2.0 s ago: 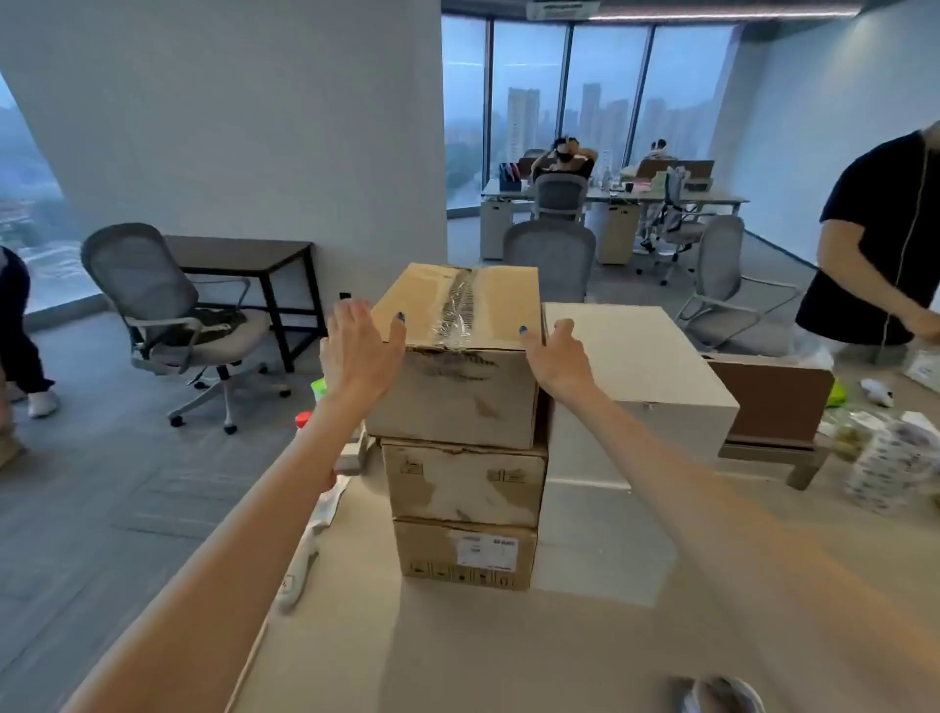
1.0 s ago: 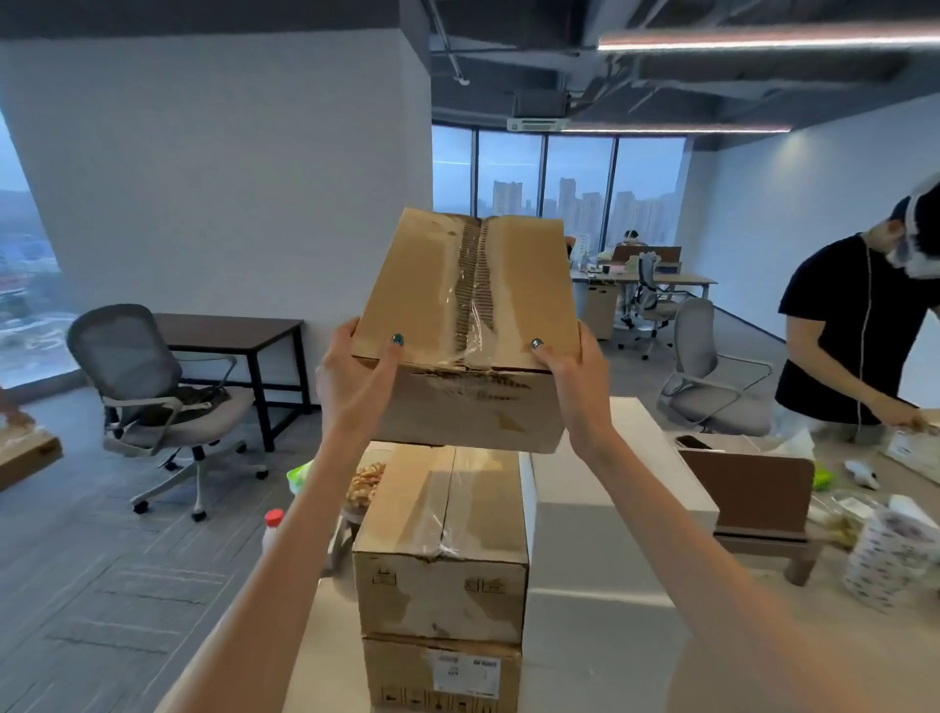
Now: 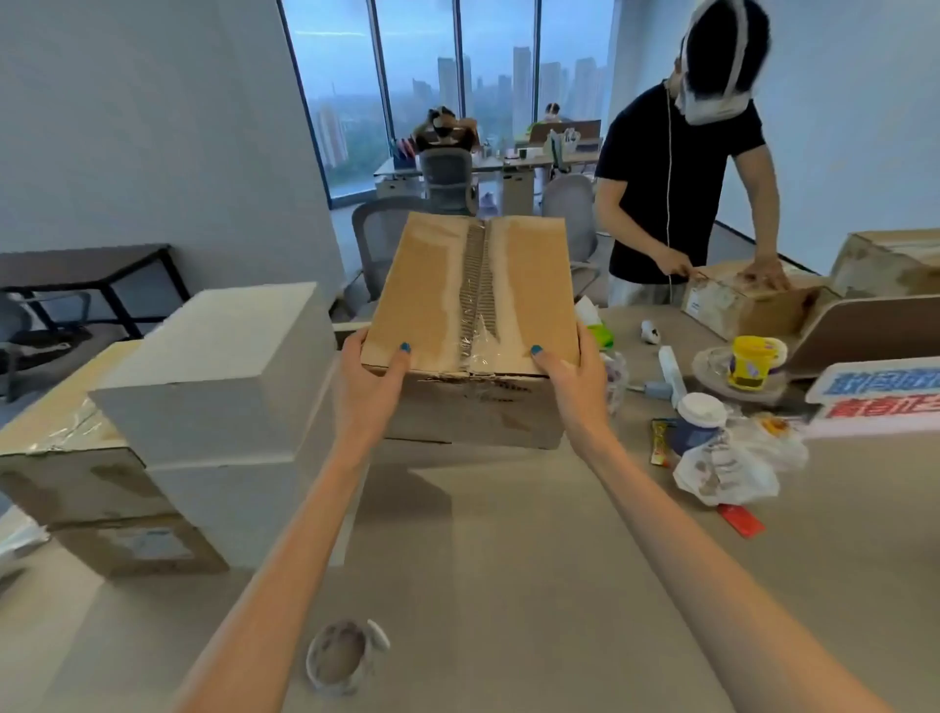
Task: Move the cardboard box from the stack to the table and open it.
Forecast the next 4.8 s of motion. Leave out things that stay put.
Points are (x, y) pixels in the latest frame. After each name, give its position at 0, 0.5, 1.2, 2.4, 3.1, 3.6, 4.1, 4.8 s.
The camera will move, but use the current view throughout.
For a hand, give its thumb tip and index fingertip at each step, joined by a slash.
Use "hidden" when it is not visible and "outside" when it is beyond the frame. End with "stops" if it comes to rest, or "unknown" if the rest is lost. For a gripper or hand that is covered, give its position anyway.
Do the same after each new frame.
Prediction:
brown cardboard box with torn seam: (473, 331) (512, 495) (518, 537) (502, 538) (520, 535) stops
left hand: (404, 347)/(380, 329) (456, 518)/(434, 490) (479, 606)/(447, 546) (410, 579)/(414, 629) (462, 574)/(446, 535) (476, 573)/(460, 533) (479, 560)/(480, 521) (491, 501)/(478, 521)
right hand: (536, 348)/(558, 318) (571, 528)/(590, 494) (552, 598)/(589, 526) (525, 611)/(536, 591) (593, 572)/(604, 527) (582, 588)/(590, 520) (558, 563)/(559, 541) (547, 492)/(572, 516)

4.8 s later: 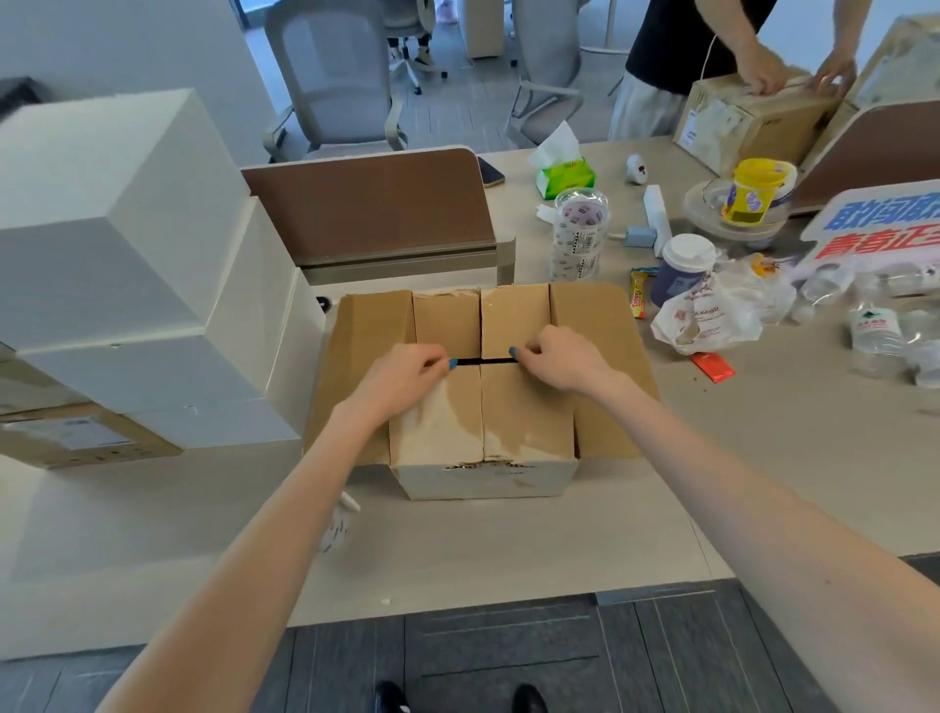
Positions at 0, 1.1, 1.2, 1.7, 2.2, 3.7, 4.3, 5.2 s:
brown cardboard box with torn seam: (482, 390) (487, 414) (487, 421) (485, 414) (484, 414) (481, 377) (481, 395) (456, 374)
left hand: (450, 361)/(436, 384) (452, 462)/(441, 474) (455, 452)/(445, 463) (460, 365)/(459, 357) (460, 359)/(455, 288) (447, 261)/(442, 220) (452, 288)/(450, 292) (243, 147)/(245, 149)
right hand: (514, 348)/(541, 372) (504, 463)/(519, 462) (501, 452)/(515, 454) (504, 361)/(503, 354) (517, 352)/(495, 294) (498, 260)/(497, 218) (496, 288)/(499, 286) (311, 162)/(326, 175)

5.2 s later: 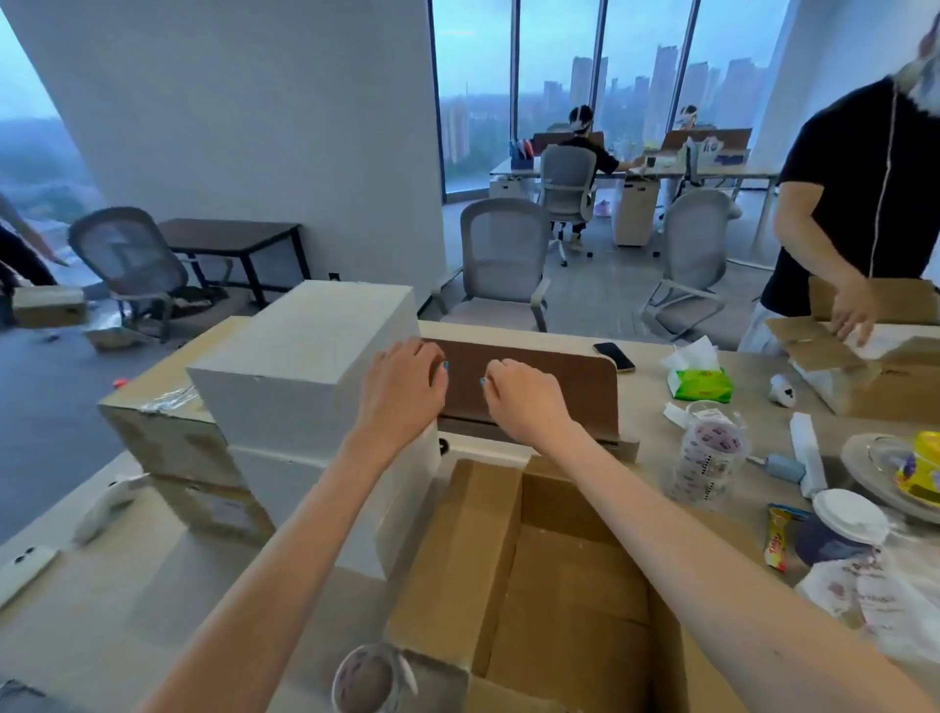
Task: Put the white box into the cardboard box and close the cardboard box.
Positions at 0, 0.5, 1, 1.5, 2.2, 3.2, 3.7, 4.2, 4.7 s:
white box: (301, 368) (301, 368) (334, 372) (331, 372) (438, 382) (589, 578) (590, 566) (579, 576) (578, 581)
left hand: (440, 358)/(440, 356) (274, 305)/(281, 304) (241, 342)/(237, 329) (241, 341)/(242, 330) (350, 345)/(347, 314) (540, 554)/(514, 509) (544, 552)/(517, 511) (539, 617)/(528, 552) (515, 636)/(516, 620)
right hand: (484, 372)/(490, 380) (349, 324)/(364, 334) (321, 346)/(363, 354) (316, 361)/(330, 351) (441, 396)/(459, 382) (659, 609)/(644, 587) (642, 587)/(655, 556) (594, 651)/(648, 583) (610, 657)/(639, 618)

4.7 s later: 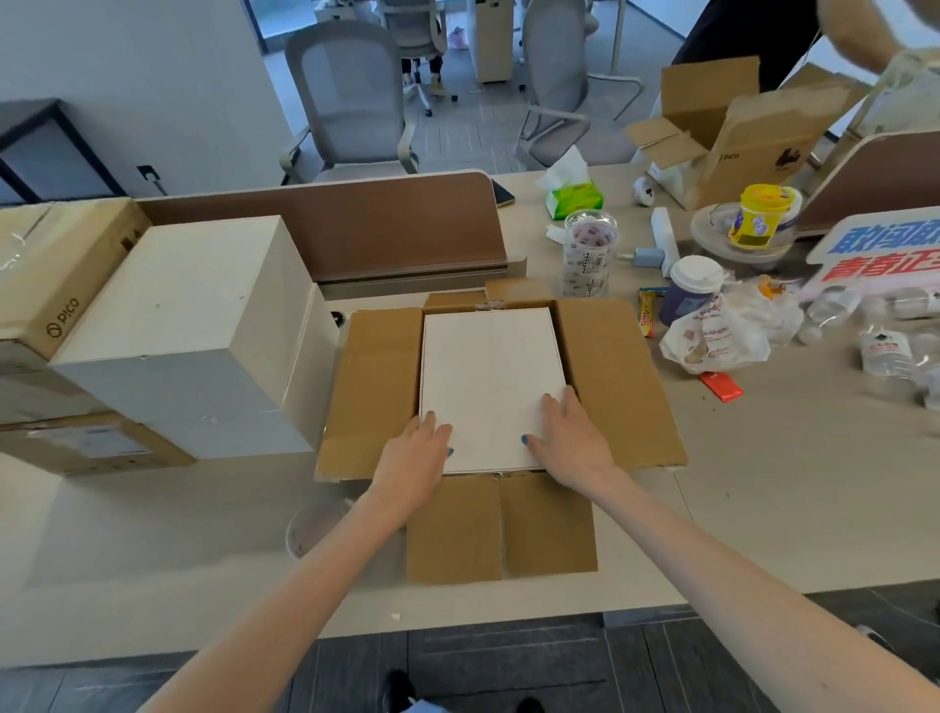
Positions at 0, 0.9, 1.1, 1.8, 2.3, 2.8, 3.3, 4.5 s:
brown cardboard box with torn seam: (496, 426) (497, 411) (498, 415) (497, 403) (497, 397) (498, 396) (502, 404) (491, 394)
white box: (492, 388) (491, 366) stops
left hand: (444, 443)/(442, 432) (394, 495)/(435, 463) (408, 466)/(414, 471) (442, 413)/(444, 390) (450, 319)/(453, 306) (421, 289)/(421, 294) (433, 309)/(445, 305) (452, 253)/(448, 251)
right hand: (527, 432)/(546, 397) (597, 483)/(573, 463) (563, 456)/(567, 419) (537, 400)/(535, 378) (533, 313)/(530, 301) (548, 269)/(549, 288) (536, 303)/(529, 296) (508, 265)/(509, 264)

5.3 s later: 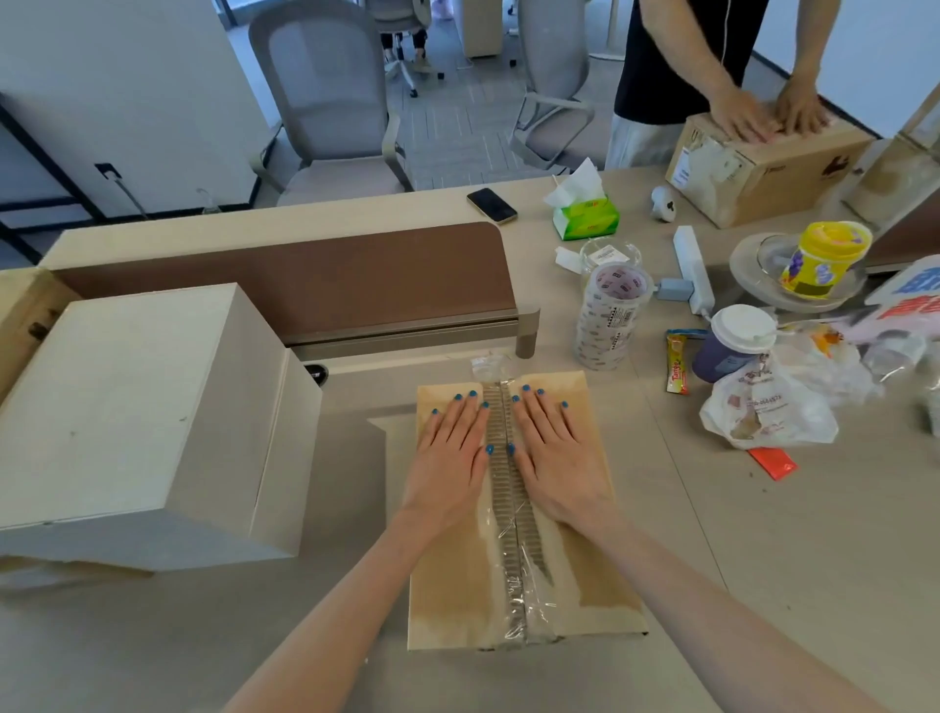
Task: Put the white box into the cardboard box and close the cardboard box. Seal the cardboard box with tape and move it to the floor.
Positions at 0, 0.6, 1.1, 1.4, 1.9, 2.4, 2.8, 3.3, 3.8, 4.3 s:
roll of clear tape: (301, 678) (301, 678) (301, 678) (306, 676) (301, 651) (305, 591) (384, 547) (466, 481) (505, 467) (510, 445)
small white cutter: (351, 652) (351, 652) (351, 652) (351, 652) (355, 614) (371, 520) (438, 477) (515, 351) (516, 333) (498, 345)
left hand: (483, 444)/(480, 402) (472, 477)/(474, 445) (340, 659)/(347, 629) (327, 707)/(316, 679) (300, 702)/(310, 675) (274, 649)/(293, 624) (344, 576)/(371, 557) (476, 434)/(451, 490) (512, 407)/(496, 455) (516, 395)/(512, 420)
right hand: (517, 442)/(523, 398) (515, 473)/(515, 432) (402, 611)/(391, 591) (352, 659)/(344, 645) (341, 659)/(329, 634) (333, 573)/(332, 561) (409, 519)/(414, 534) (531, 373)/(519, 384) (537, 340)/(533, 344) (513, 350)/(520, 353)

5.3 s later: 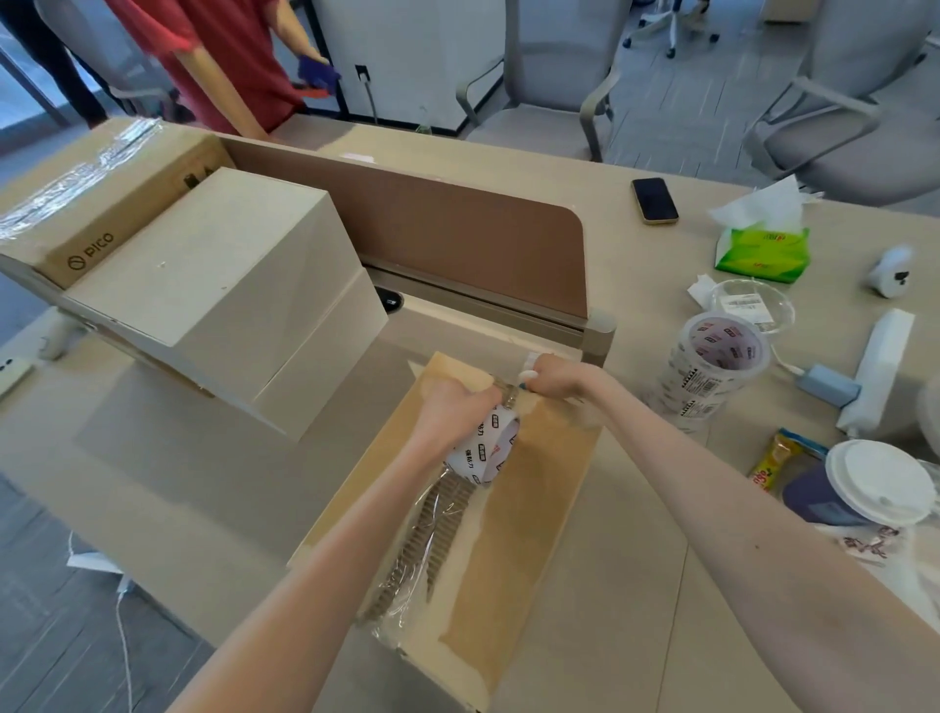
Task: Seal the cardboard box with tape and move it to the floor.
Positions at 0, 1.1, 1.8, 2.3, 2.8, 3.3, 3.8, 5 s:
brown cardboard box with torn seam: (452, 522) (452, 522) (452, 522) (452, 522) (452, 522) (452, 522) (452, 522) (463, 487)
roll of clear tape: (483, 444) (483, 443) (473, 471) (433, 541) (390, 620) (347, 688) (338, 677) (333, 612)
small white cutter: (527, 376) (527, 369) (535, 378) (534, 376) (536, 377) (539, 378) (544, 384) (455, 432)
left hand: (503, 392)/(482, 412) (506, 387)/(479, 412) (490, 422)/(476, 451) (454, 493)/(440, 519) (432, 547)/(367, 577) (389, 589)/(324, 635) (398, 591)/(340, 611) (386, 533)/(321, 564)
right hand: (528, 382)/(537, 393) (525, 371)/(525, 384) (517, 385)/(514, 392) (520, 385)/(516, 393) (521, 386)/(518, 394) (525, 387)/(522, 392) (528, 390)/(524, 394) (432, 444)/(451, 451)

